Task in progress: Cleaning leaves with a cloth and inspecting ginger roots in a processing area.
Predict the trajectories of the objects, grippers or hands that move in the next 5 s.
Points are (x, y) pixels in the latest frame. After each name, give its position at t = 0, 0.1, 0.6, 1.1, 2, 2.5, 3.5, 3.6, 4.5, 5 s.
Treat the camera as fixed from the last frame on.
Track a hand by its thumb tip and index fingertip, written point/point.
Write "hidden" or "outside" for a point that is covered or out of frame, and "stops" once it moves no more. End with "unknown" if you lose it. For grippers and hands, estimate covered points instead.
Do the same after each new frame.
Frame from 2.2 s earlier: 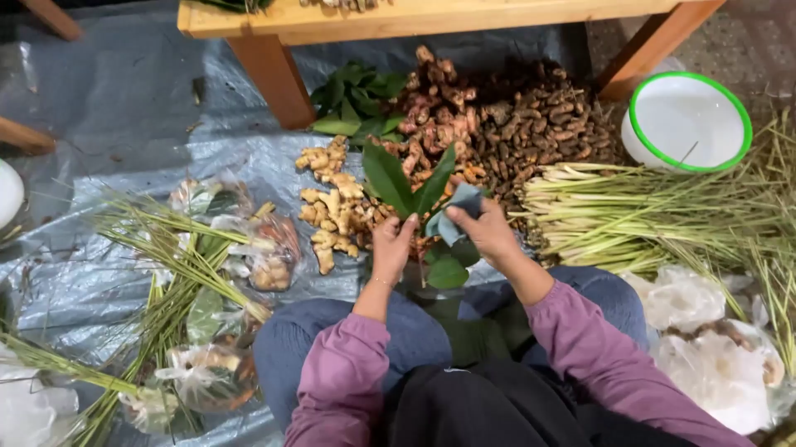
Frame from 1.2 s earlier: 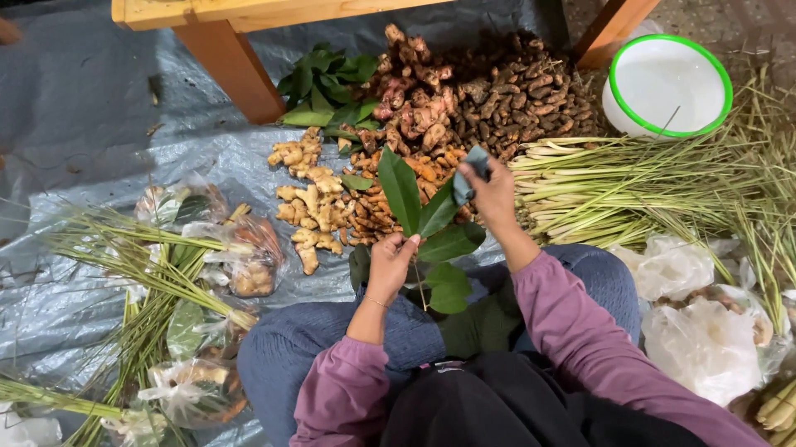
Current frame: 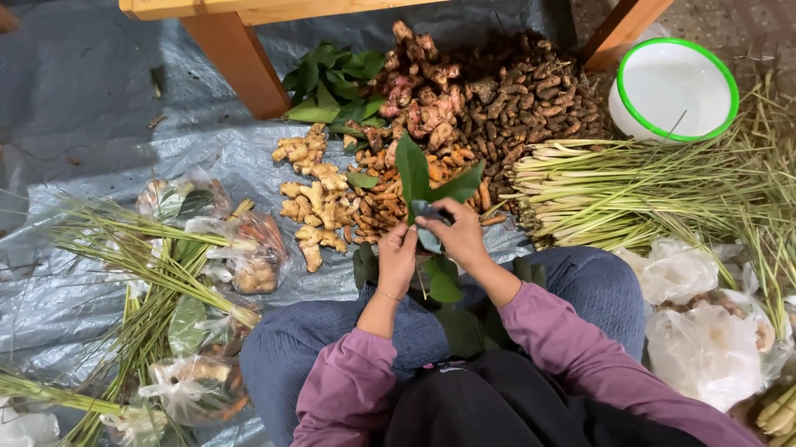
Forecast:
sprig of green leaves: (420, 199) (420, 205) (433, 221) (427, 220) (436, 228) (439, 231) (437, 227) (436, 225) (441, 219) (425, 198)
small blue-grey cloth: (429, 223) (439, 209) (481, 172) (452, 210) (435, 204) (431, 216) (507, 144) (509, 155) (462, 169) (526, 161)
left hand: (412, 229)/(424, 233) (420, 229)/(422, 244) (418, 229)/(419, 245) (416, 228)/(425, 231) (430, 236)/(423, 253) (428, 239)/(429, 250) (428, 238)/(438, 243) (424, 235)/(435, 239) (433, 237)/(440, 249) (421, 221)/(420, 203)
right hand: (416, 225)/(424, 212) (427, 209)/(438, 198) (469, 160)/(481, 154) (445, 200)/(444, 190) (440, 187)/(439, 183) (420, 220)/(428, 208) (501, 120)/(514, 120) (506, 133)/(507, 128) (449, 162)/(463, 155) (526, 138)/(537, 143)

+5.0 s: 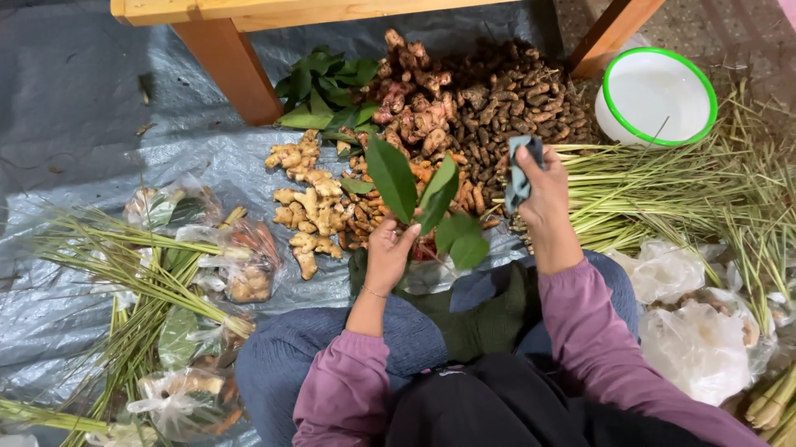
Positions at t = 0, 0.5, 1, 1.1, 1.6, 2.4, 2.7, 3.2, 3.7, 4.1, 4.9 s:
sprig of green leaves: (423, 205) (401, 192) (403, 196) (405, 193) (412, 209) (407, 203) (404, 200) (416, 210) (425, 215) (412, 205) (416, 213)
small blue-grey cloth: (521, 168) (425, 252) (431, 226) (434, 224) (463, 187) (496, 183) (434, 246) (451, 208) (481, 177) (498, 205) (468, 184)
left hand: (418, 228)/(417, 210) (409, 226)/(401, 216) (420, 238)/(414, 225) (422, 237)/(417, 228) (431, 245)/(427, 239) (419, 238)/(414, 234) (426, 239)/(423, 236) (436, 253)/(434, 248) (438, 256)/(436, 247) (428, 242)/(425, 231) (436, 249)/(430, 234)
right hand: (521, 146)/(531, 150) (409, 250)/(418, 236) (418, 218)/(429, 211) (420, 214)/(431, 206) (452, 174)/(464, 170) (500, 160)/(501, 161) (418, 242)/(427, 226) (436, 205)/(442, 194) (470, 164)/(479, 157) (490, 177)/(494, 176) (453, 175)/(464, 166)

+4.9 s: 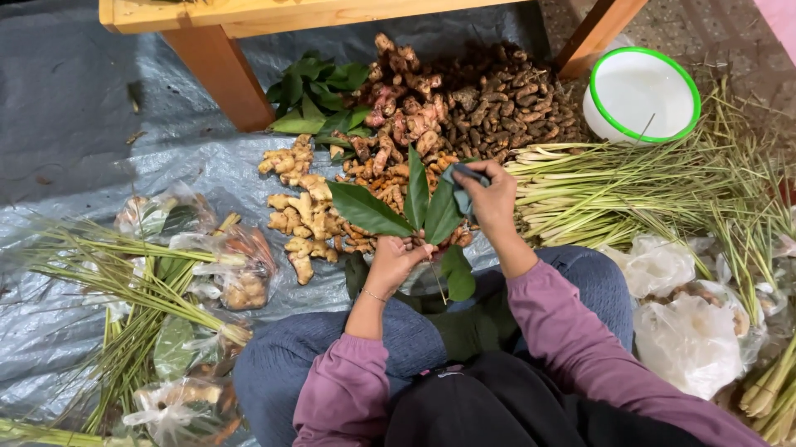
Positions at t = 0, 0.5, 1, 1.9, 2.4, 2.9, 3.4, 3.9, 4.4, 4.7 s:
sprig of green leaves: (412, 214) (380, 196) (378, 196) (383, 191) stops
small blue-grey cloth: (463, 184) (496, 181) (446, 254) (437, 245) (438, 237) (446, 230) (462, 207) (492, 216) (447, 223) (461, 209)
left hand: (432, 249)/(425, 235) (401, 225)/(392, 213) (401, 219)/(390, 202) (415, 226)/(414, 222) (419, 230)/(414, 220) (431, 238)/(414, 217) (431, 238)/(415, 219) (428, 234)/(411, 217) (431, 237)/(417, 218) (434, 238)/(421, 216)
right hand: (448, 175)/(459, 166) (492, 166)/(501, 166) (436, 246)/(443, 240) (429, 237)/(436, 231) (428, 230)/(438, 224) (435, 223)/(445, 217) (454, 197)/(466, 191) (483, 191)/(486, 190) (438, 216)/(448, 209) (453, 200)/(462, 195)

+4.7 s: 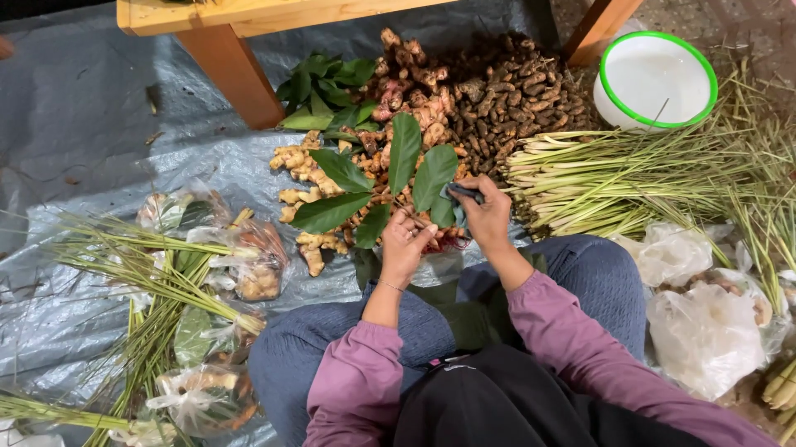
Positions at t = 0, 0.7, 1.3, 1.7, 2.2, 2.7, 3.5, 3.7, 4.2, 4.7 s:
sprig of green leaves: (383, 189) (383, 185) (385, 189) (385, 184) (394, 180) (401, 174) (409, 172) (407, 173) (413, 174) (397, 171)
small blue-grey cloth: (458, 199) (440, 230) (495, 178) (436, 228) (435, 228) (437, 222) (462, 193) (474, 183) (496, 173) (458, 226)
left hand: (432, 229)/(419, 208) (430, 228)/(415, 206) (429, 230)/(415, 206) (427, 232)/(419, 206) (423, 224)/(427, 209) (419, 222)/(432, 216) (430, 220)/(439, 223) (431, 220)/(440, 222) (432, 223)/(440, 222) (419, 217)/(429, 217)
right hand: (450, 190)/(458, 185) (430, 227)/(439, 214) (484, 162)/(497, 157) (423, 219)/(434, 209) (426, 215)/(435, 206) (422, 214)/(434, 204) (453, 181)/(462, 176) (464, 171)/(475, 166) (492, 155)/(503, 154) (456, 201)/(466, 198)

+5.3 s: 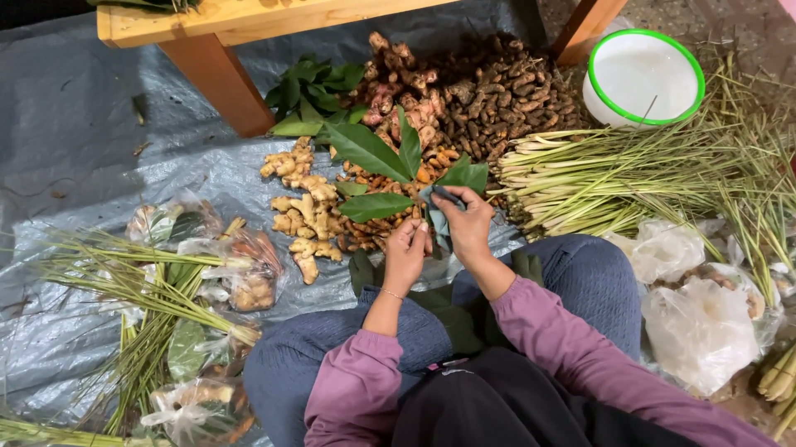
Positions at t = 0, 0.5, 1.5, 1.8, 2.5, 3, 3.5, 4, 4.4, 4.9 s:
sprig of green leaves: (398, 174) (399, 175) (398, 179) (396, 180) (396, 184) (413, 180) (413, 186) (416, 187) (416, 189) (399, 188)
small blue-grey cloth: (439, 207) (465, 186) (430, 228) (457, 202) (519, 180) (439, 223) (432, 229) (467, 196) (511, 181) (429, 225)
left hand: (423, 226)/(433, 232) (424, 225)/(433, 224) (418, 228)/(426, 232) (425, 229)/(433, 235) (419, 228)/(427, 219) (431, 237)/(439, 240) (420, 232)/(420, 226) (427, 231)/(427, 225) (417, 228)/(418, 216) (416, 230)/(418, 229)
right hand: (428, 198)/(436, 188) (459, 172)/(467, 167) (420, 215)/(427, 205) (449, 189)/(457, 181) (520, 157)/(524, 157) (429, 211)/(434, 202) (419, 218)/(427, 208) (458, 183)/(467, 179) (514, 163)/(519, 167) (427, 227)/(425, 219)

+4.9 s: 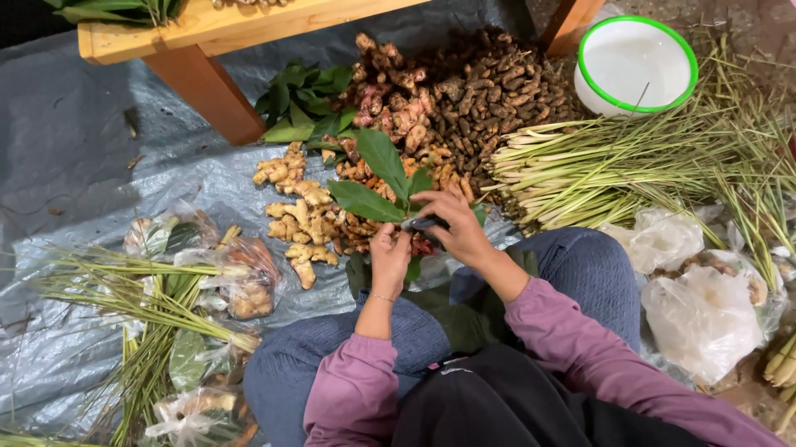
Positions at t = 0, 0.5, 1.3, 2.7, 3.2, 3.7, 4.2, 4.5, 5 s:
sprig of green leaves: (391, 189) (385, 193) (434, 188) (442, 223) (433, 207) (438, 230) (451, 228) (439, 219) (429, 202)
small blue-grey cloth: (422, 225) (440, 238) (424, 241) (456, 176) (434, 237) (432, 203) (455, 162) (470, 174) (431, 227)
left hand: (409, 230)/(411, 229) (395, 220)/(397, 216) (413, 249)/(415, 248) (430, 252)/(434, 258) (426, 252)/(419, 263) (430, 250)/(430, 259) (429, 254)/(431, 261) (422, 247)/(424, 256) (420, 246)/(426, 251)
right hand: (420, 227)/(417, 219) (432, 235)/(432, 219) (419, 240)/(416, 230) (442, 165)/(455, 143) (422, 236)/(421, 217) (421, 196)/(426, 183) (438, 150)/(448, 139) (452, 166)/(466, 154) (416, 223)/(417, 207)

